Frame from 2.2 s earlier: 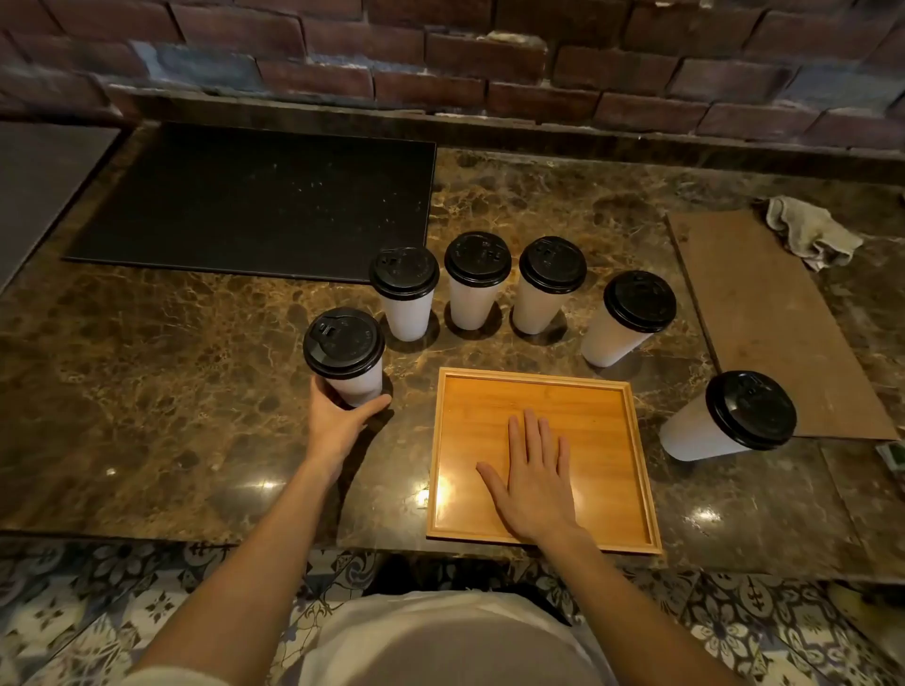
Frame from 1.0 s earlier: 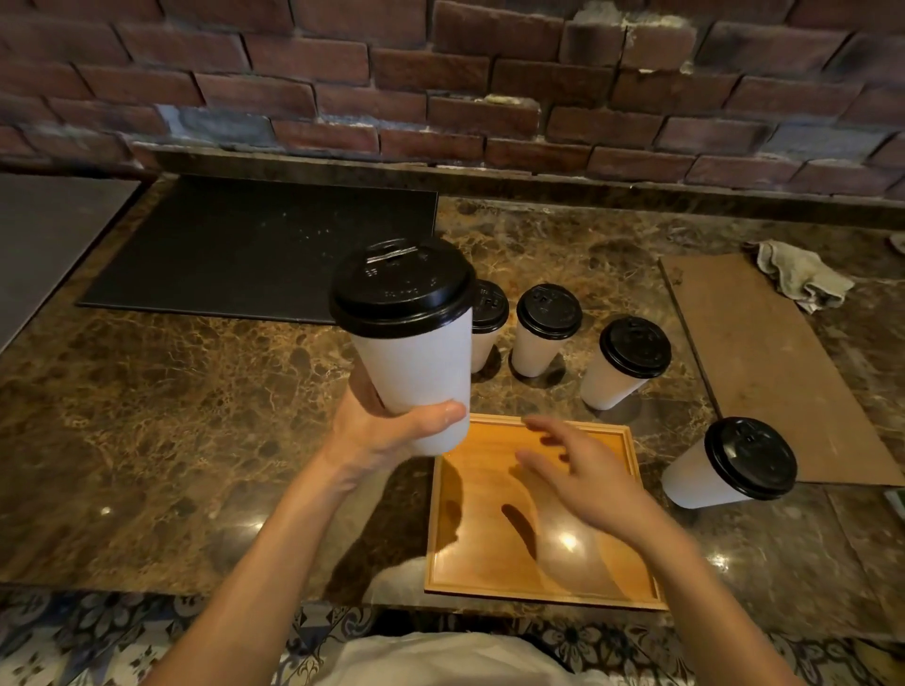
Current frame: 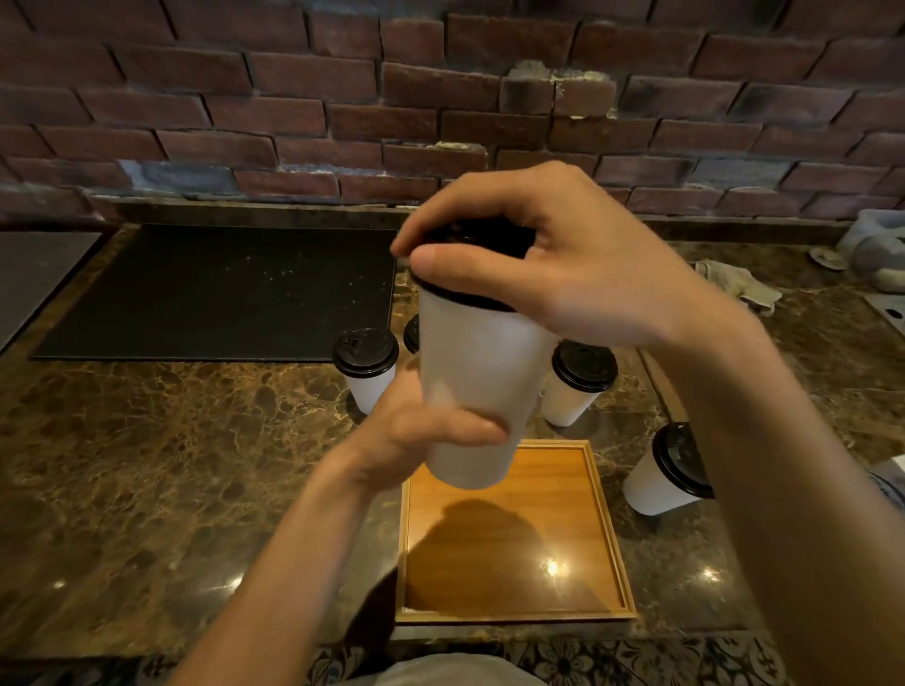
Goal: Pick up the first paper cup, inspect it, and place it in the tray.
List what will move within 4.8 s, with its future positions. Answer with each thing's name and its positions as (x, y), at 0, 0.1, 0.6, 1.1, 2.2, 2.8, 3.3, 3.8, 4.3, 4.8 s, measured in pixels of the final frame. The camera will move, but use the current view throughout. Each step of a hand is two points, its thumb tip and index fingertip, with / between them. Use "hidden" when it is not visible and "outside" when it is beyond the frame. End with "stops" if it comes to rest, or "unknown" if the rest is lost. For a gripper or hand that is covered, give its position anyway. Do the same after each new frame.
white paper cup with black lid: (478, 354) (474, 366) (460, 318) (457, 297) (469, 316) (464, 278) (466, 294) (466, 296) (442, 280) (480, 303)
left hand: (508, 441)/(527, 366) (491, 451)/(538, 396) (528, 377)/(464, 281) (518, 369)/(463, 264) (508, 436)/(512, 311) (534, 389)/(484, 259) (526, 398)/(491, 277) (513, 405)/(477, 290) (497, 372)/(457, 269) (506, 397)/(470, 296)
right hand: (413, 242)/(391, 242) (422, 248)/(389, 244) (400, 193)/(386, 196) (378, 150)/(358, 161) (401, 187)/(353, 170) (385, 136)/(346, 116) (378, 150)/(361, 152) (412, 178)/(371, 135) (494, 152)/(530, 63) (421, 346)/(479, 275)

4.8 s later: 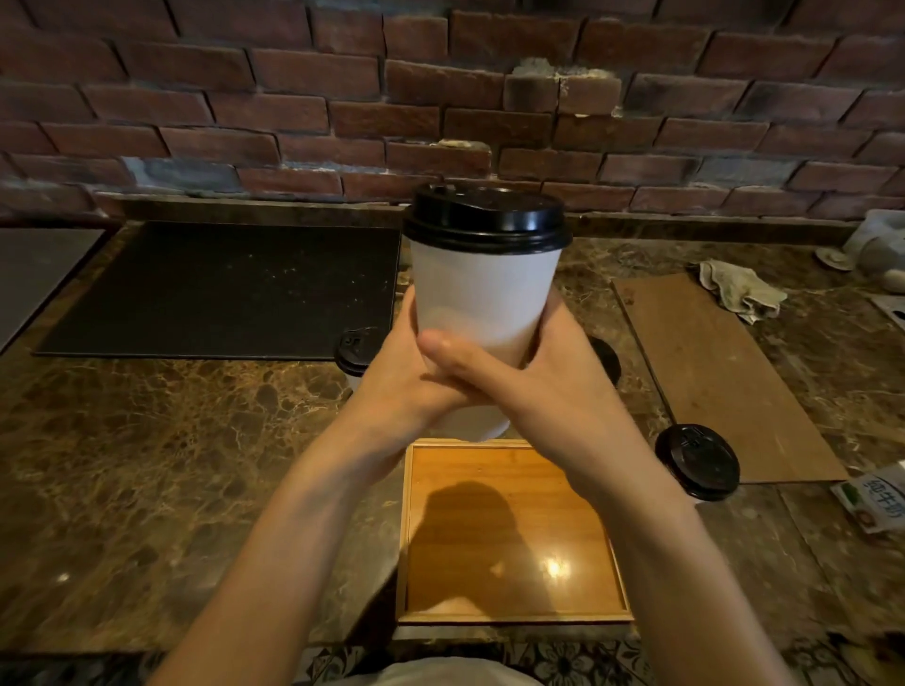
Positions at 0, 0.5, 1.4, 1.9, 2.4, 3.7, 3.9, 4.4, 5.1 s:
white paper cup with black lid: (482, 304) (494, 319) (499, 324) (493, 311) (497, 312) (494, 317) (497, 318) (488, 328) (497, 308)
left hand: (508, 399)/(472, 296) (506, 380)/(483, 297) (520, 404)/(501, 303) (528, 383)/(471, 276) (529, 400)/(485, 278) (525, 401)/(484, 275) (518, 407)/(491, 291) (510, 413)/(491, 301) (543, 389)/(484, 269)
right hand: (422, 348)/(482, 275) (444, 324)/(503, 274) (481, 340)/(487, 273) (454, 330)/(499, 267) (459, 333)/(501, 261) (451, 335)/(501, 260) (467, 346)/(496, 266) (469, 364)/(480, 277) (455, 314)/(508, 254)

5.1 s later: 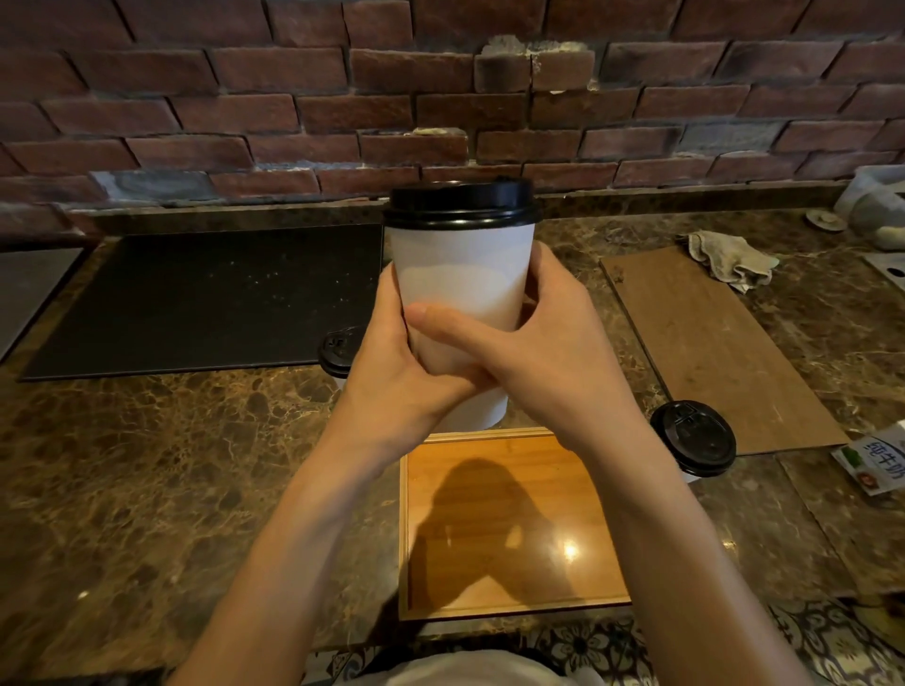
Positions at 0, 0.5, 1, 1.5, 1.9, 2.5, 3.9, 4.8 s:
left hand: (515, 381)/(449, 260) (487, 389)/(466, 271) (507, 368)/(442, 238) (509, 372)/(452, 242) (490, 381)/(463, 269) (517, 372)/(449, 244) (526, 370)/(449, 235) (498, 408)/(485, 304)
right hand: (415, 311)/(472, 242) (445, 332)/(451, 263) (426, 301)/(468, 234) (425, 304)/(479, 226) (452, 320)/(452, 250) (426, 302)/(473, 236) (433, 302)/(485, 233) (460, 321)/(472, 234)

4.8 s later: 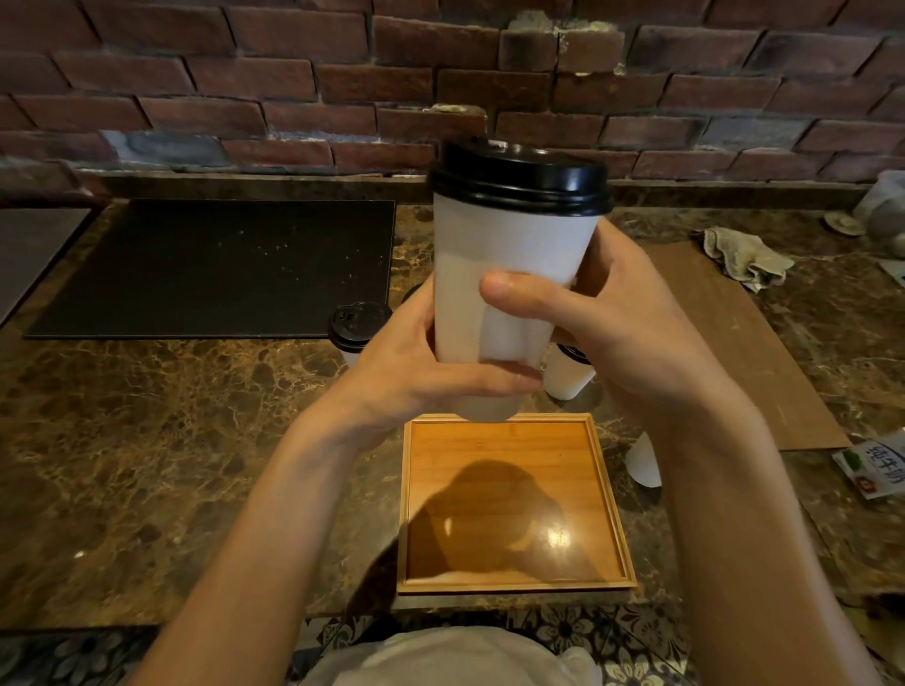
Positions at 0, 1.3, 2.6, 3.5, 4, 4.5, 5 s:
white paper cup with black lid: (506, 274) (488, 234) (494, 244) (494, 260) (499, 260) (497, 268) (495, 288)
left hand: (519, 383)/(510, 279) (508, 334)/(481, 227) (522, 331)/(465, 223) (525, 339)/(484, 229) (535, 338)/(477, 225) (519, 344)/(486, 230) (509, 360)/(494, 254)
right hand: (492, 290)/(502, 206) (456, 279)/(501, 183) (442, 278)/(500, 209) (467, 292)/(486, 222) (456, 272)/(508, 209) (480, 295)/(489, 216) (485, 306)/(479, 241)

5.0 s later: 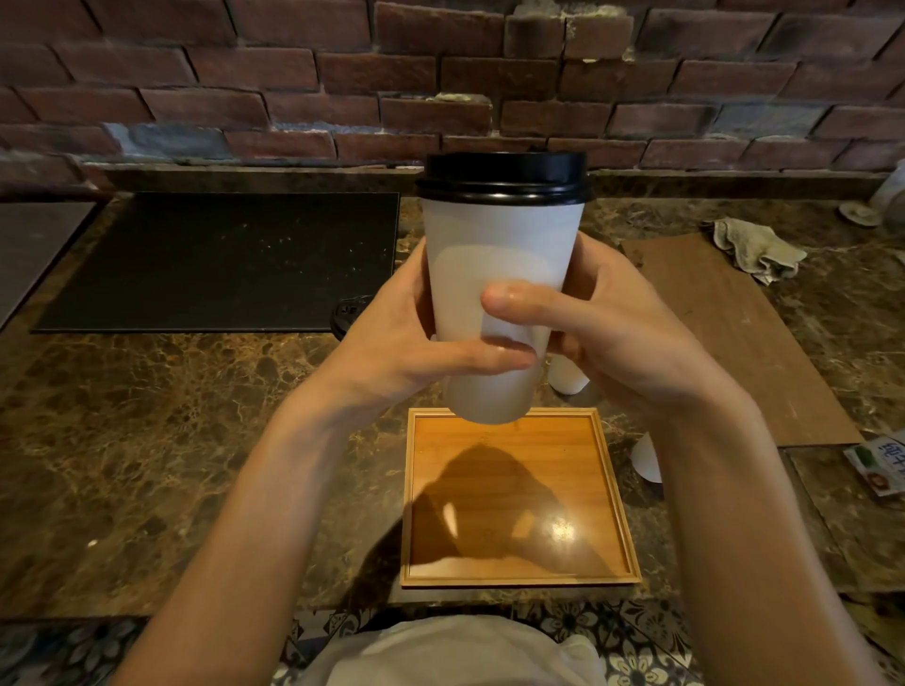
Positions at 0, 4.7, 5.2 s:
white paper cup with black lid: (498, 280) (493, 303) (512, 405)
left hand: (512, 354)/(497, 245) (486, 411)/(474, 273) (380, 447)/(358, 407)

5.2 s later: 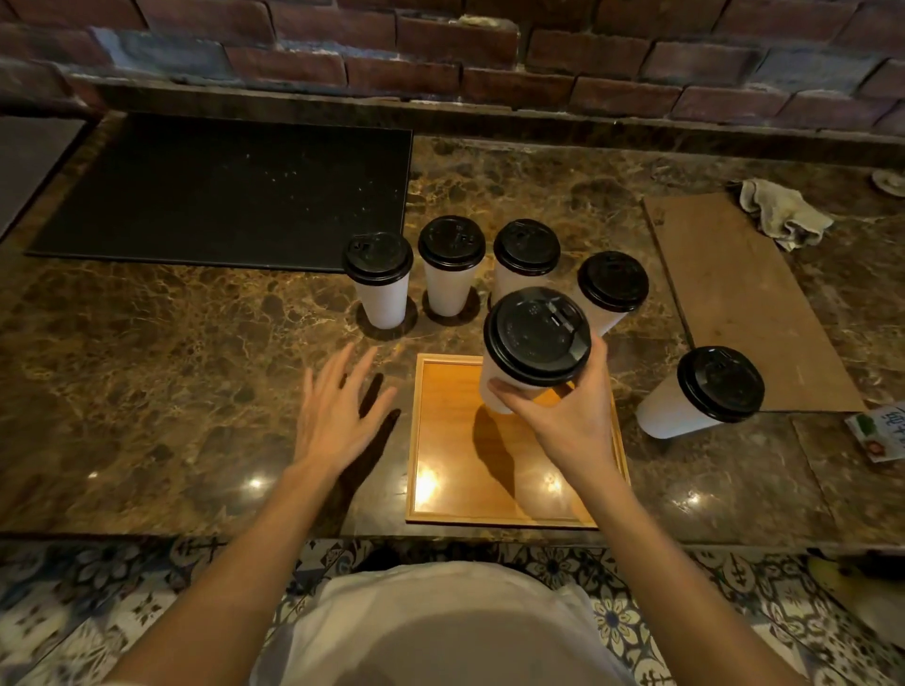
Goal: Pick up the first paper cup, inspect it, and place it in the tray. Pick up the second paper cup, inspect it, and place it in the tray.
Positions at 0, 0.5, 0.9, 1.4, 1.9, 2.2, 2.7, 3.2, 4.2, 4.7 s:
white paper cup with black lid: (530, 351) (501, 385) (473, 360) (457, 347) (452, 340) stops
white paper cup with black lid: (380, 277) (380, 277) (380, 277) (380, 277) (380, 277) (380, 277) (382, 267) (349, 197) (705, 275) (619, 290)
left hand: (390, 388)/(369, 347) (381, 414)/(357, 376) (382, 412)/(356, 375) (380, 411)/(355, 374) (381, 416)/(355, 377) (379, 423)/(352, 384) (387, 427)/(354, 386) (380, 408)/(360, 393) (446, 360)/(409, 279) (640, 408)/(576, 258)
right hand: (487, 390)/(557, 319) (463, 414)/(526, 360) (434, 386)/(500, 336) (417, 380)/(495, 325) (308, 272)/(410, 222) (324, 303)/(420, 289) (344, 287)/(406, 273) (302, 225)/(386, 177) (636, 358)/(712, 216) (564, 398)/(631, 242)

